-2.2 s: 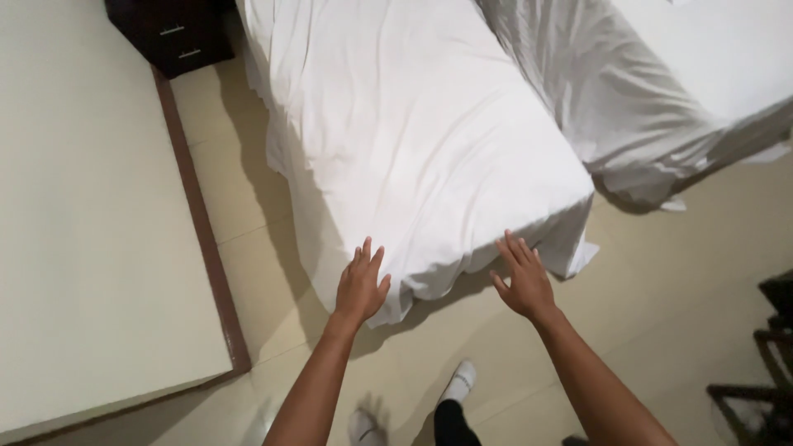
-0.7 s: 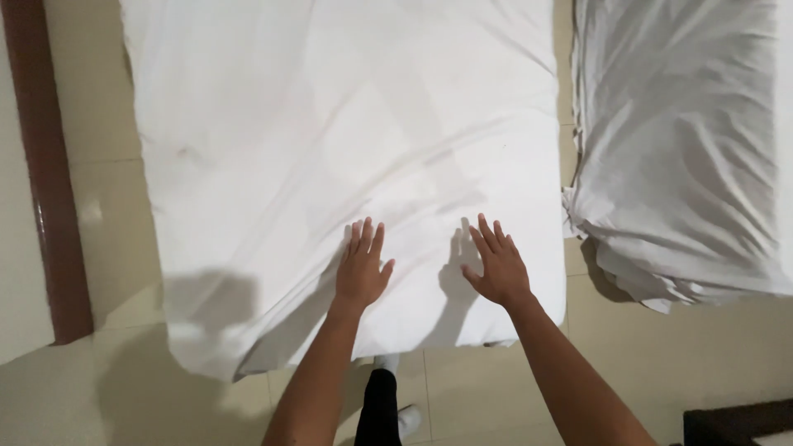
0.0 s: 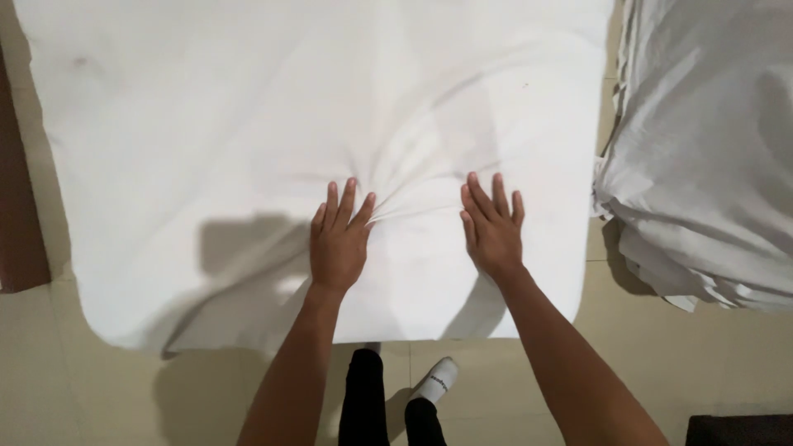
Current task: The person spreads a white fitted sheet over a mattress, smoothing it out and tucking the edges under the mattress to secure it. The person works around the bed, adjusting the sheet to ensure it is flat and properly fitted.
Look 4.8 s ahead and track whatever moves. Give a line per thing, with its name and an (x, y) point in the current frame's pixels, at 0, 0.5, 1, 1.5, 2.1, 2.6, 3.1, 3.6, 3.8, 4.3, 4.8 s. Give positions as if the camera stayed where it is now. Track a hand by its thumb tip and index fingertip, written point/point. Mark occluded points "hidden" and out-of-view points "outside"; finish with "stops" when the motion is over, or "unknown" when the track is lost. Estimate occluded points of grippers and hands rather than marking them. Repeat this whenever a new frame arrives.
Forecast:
white bed sheet: (322, 149) (309, 149) (302, 162) (302, 160) (318, 162) (318, 156) (307, 149) (307, 143) (307, 132) (299, 110) (308, 118)
left hand: (371, 225)/(374, 194) (388, 257)/(381, 223) (396, 262)/(402, 237) (435, 322)/(434, 279) (424, 292)/(438, 270) (422, 292)/(436, 270) (429, 298)/(436, 271) (432, 285)/(435, 254) (428, 275)/(431, 243) (427, 269)/(430, 239) (436, 287)/(445, 254)
right hand: (463, 215)/(462, 186) (467, 272)/(495, 225) (478, 258)/(479, 236) (496, 271)/(494, 253) (462, 309)/(477, 260) (468, 301)/(475, 260) (470, 298)/(477, 256) (471, 277)/(491, 239) (482, 264)/(504, 236) (498, 266)/(516, 242) (490, 282)/(518, 249)

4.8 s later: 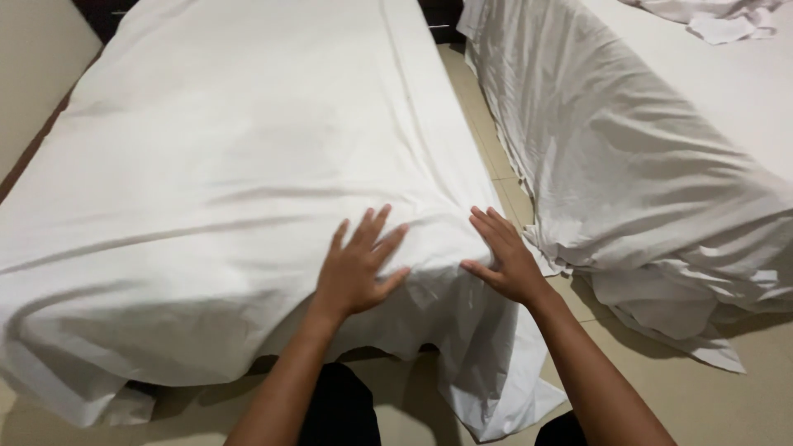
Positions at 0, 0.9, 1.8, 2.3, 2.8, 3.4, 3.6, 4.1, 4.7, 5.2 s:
white bed sheet: (273, 173) (331, 155) (324, 159) (312, 173) (305, 184) (265, 190) (265, 191) (272, 187) (279, 192) (267, 193)
left hand: (407, 270)/(403, 226) (511, 246)/(501, 198) (499, 255)/(503, 225) (493, 276)/(511, 226) (454, 287)/(474, 236) (446, 279)/(455, 266) (444, 282)/(453, 270) (465, 284)/(471, 272) (439, 296)/(438, 257) (338, 287)/(349, 262)
right hand: (463, 264)/(471, 216) (514, 215)/(505, 198) (530, 234)/(525, 230) (495, 283)/(508, 239) (492, 281)/(501, 244) (471, 280)/(467, 250) (481, 279)/(471, 261) (501, 287)/(490, 273) (504, 281)/(494, 266) (441, 293)/(438, 263)

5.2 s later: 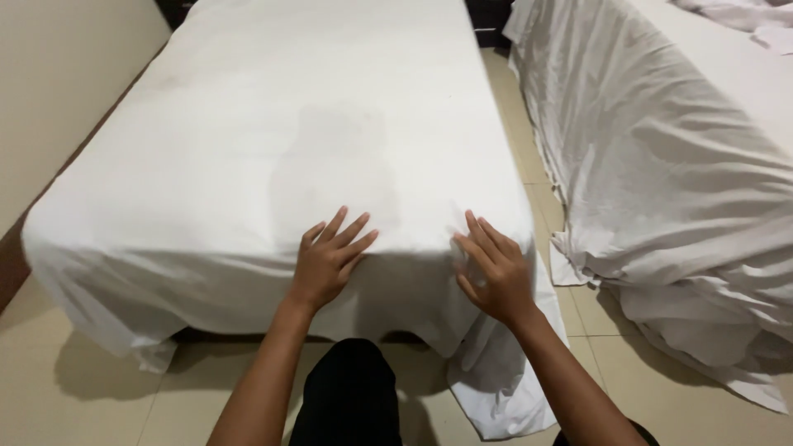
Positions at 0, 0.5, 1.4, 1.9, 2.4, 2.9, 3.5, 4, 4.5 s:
white bed sheet: (310, 161) (306, 163) (310, 154) (313, 160) (304, 170) (303, 165) (298, 162) (261, 165) (286, 157)
left hand: (363, 255)/(376, 233) (358, 243)/(367, 235) (243, 254)/(246, 228) (235, 256)/(243, 242) (250, 269)/(253, 252) (248, 271)/(250, 254) (256, 264)/(260, 249) (427, 269)/(420, 232) (472, 243)/(476, 226)
right hand: (458, 269)/(458, 238) (392, 252)/(380, 231) (414, 255)/(397, 240) (392, 258)/(392, 235) (282, 277)/(275, 221) (291, 249)/(273, 225) (322, 267)/(314, 248) (453, 258)/(462, 214) (494, 234)/(486, 213)

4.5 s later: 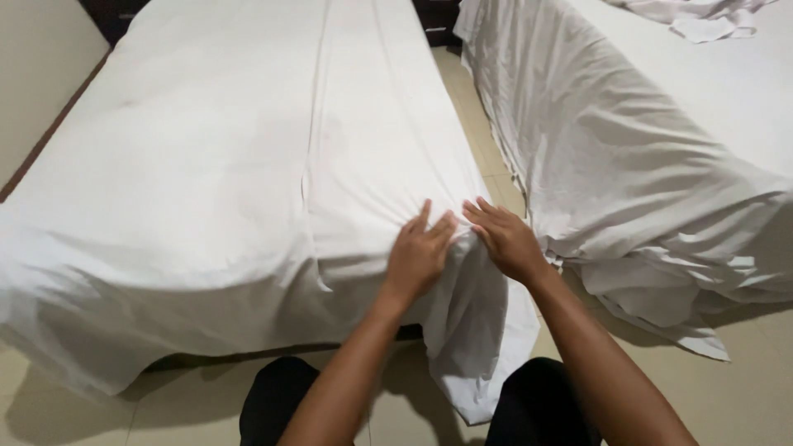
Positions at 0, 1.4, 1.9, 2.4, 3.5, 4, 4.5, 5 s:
white bed sheet: (260, 173) (303, 170) (272, 174) (272, 177) (277, 166) (270, 168) (256, 166) (236, 156)
left hand: (454, 239)/(455, 223) (475, 237)/(476, 186) (434, 238)/(430, 201) (358, 274)/(340, 210) (302, 282)/(256, 226) (298, 288)/(254, 225) (288, 287)/(244, 225) (204, 258)/(181, 230)
right hand: (473, 228)/(463, 209) (454, 270)/(450, 225) (445, 264)/(448, 212) (425, 241)/(439, 206) (333, 273)/(345, 205) (328, 273)/(340, 206) (312, 261)/(323, 210) (209, 236)/(205, 206)

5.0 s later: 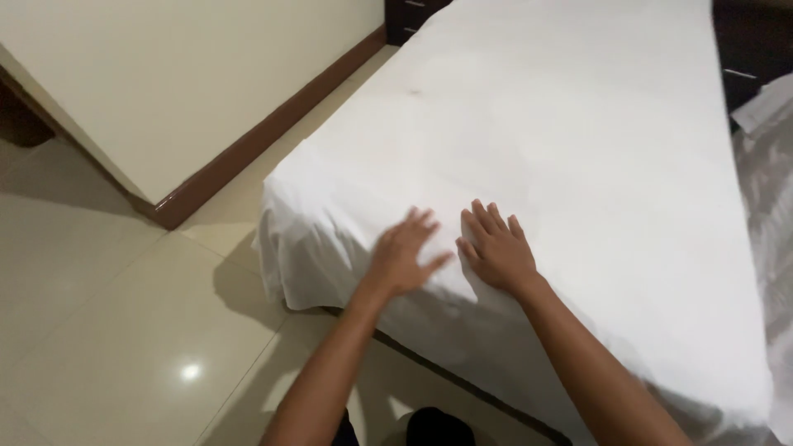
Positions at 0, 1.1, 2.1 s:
white bed sheet: (527, 186) (462, 112) (465, 123)
left hand: (451, 263)/(441, 224) (341, 168)/(323, 155) (339, 172)/(322, 157)
right hand: (461, 242)/(468, 212) (388, 145)/(385, 133) (386, 147)/(385, 134)

